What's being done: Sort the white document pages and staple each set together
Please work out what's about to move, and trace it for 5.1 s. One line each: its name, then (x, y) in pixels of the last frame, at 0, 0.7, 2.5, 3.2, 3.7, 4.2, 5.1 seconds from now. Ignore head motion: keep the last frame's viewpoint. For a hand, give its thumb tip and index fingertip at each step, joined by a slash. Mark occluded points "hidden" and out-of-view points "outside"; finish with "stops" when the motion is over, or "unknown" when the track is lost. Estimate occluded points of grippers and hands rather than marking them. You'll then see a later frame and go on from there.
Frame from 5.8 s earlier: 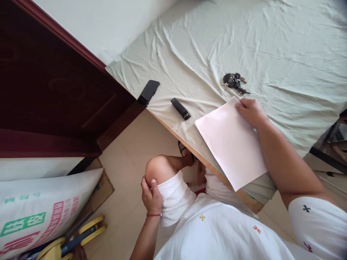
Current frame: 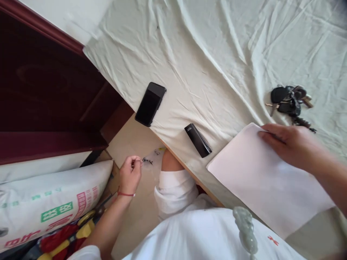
black stapler: (198, 140) (210, 123) (240, 111) (240, 111) (240, 111) hidden hidden
stack of white document pages: (267, 179) (254, 203) (280, 160) (283, 185) (280, 176) (280, 179) (269, 162)
left hand: (144, 155)/(143, 159) (214, 131)/(217, 121) (274, 115)/(249, 96) (271, 135)/(263, 120) (275, 152)/(252, 125) (280, 175)/(265, 151) (242, 134)/(227, 133)
right hand: (260, 136)/(263, 141) (271, 150)/(275, 159) (335, 115)/(318, 124) (337, 119)/(332, 125) unknown

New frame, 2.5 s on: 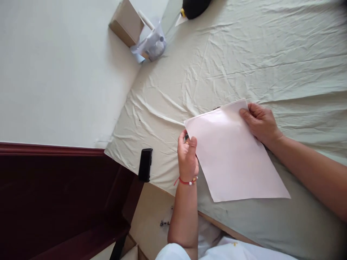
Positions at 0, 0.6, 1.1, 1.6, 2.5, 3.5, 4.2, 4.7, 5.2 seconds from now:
stack of white document pages: (232, 155) (247, 174) (226, 169) (238, 171) (228, 161) (225, 151) (225, 152) (230, 153) (227, 154)
left hand: (192, 135)/(187, 129) (203, 145)/(202, 137) (204, 155)/(198, 143) (213, 168)/(213, 156) (191, 153)/(190, 156) (185, 150)/(185, 145) (179, 147)/(178, 146) (179, 151)/(172, 143) (183, 152)/(185, 151)

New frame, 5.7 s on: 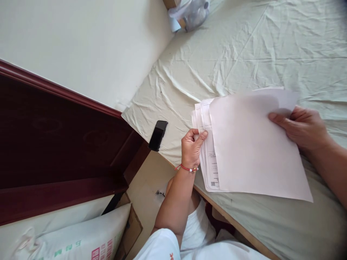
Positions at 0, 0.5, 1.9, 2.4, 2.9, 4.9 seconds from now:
stack of white document pages: (250, 144) (249, 148) (254, 148) (242, 151) (245, 155) (244, 158)
left hand: (210, 132)/(201, 134) (207, 134)/(198, 135) (205, 133)/(202, 132) (201, 133)/(197, 135) (202, 134)/(199, 136) (208, 132)/(203, 135)

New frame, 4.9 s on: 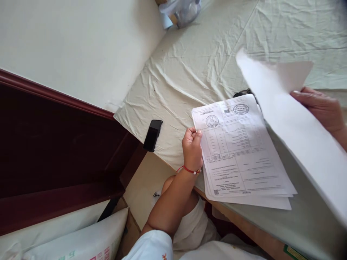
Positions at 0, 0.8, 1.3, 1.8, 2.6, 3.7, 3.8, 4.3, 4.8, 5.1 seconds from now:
stack of white document pages: (241, 153) (255, 151) (258, 155) (256, 154) (243, 144) (265, 175) (271, 178) (260, 160) stops
left hand: (204, 128)/(198, 132) (208, 129)/(206, 134) (206, 126)/(205, 139) (209, 128)/(206, 134) (200, 131)/(200, 134) (225, 142)/(213, 113) (229, 148)/(222, 122) (213, 137)/(207, 122) (210, 130)/(206, 117) (203, 125)/(208, 116)
right hand: (283, 96)/(284, 96) (268, 112)/(272, 102) (267, 114)/(269, 105) (265, 115)/(269, 105) (270, 109)/(264, 93) (262, 128)/(260, 128) (263, 129)/(261, 128) (260, 125)/(257, 117) (259, 118)/(258, 119) (259, 119)/(255, 121)

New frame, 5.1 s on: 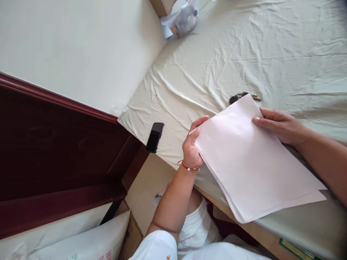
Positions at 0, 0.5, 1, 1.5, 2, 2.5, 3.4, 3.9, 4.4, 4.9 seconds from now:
stack of white document pages: (253, 159) (253, 159) (244, 145) (243, 143) (245, 105) (235, 111) (224, 129) (216, 134) (232, 152) (235, 167)
left hand: (200, 126)/(205, 118) (189, 120)/(203, 128) (212, 125)/(213, 125) (219, 129)/(215, 121) (218, 129)/(217, 124) (206, 132)/(206, 127) (206, 156)/(203, 139) (185, 130)/(184, 119) (205, 138)/(205, 134) (201, 139)/(196, 124)
right hand: (252, 120)/(249, 122) (252, 121)/(248, 122) (252, 115)/(253, 115) (254, 115)/(254, 105) (258, 112)/(260, 105) (254, 129)/(255, 121) (241, 148)/(235, 139) (242, 158)/(238, 154) (242, 127)/(243, 129) (238, 135)/(240, 136)

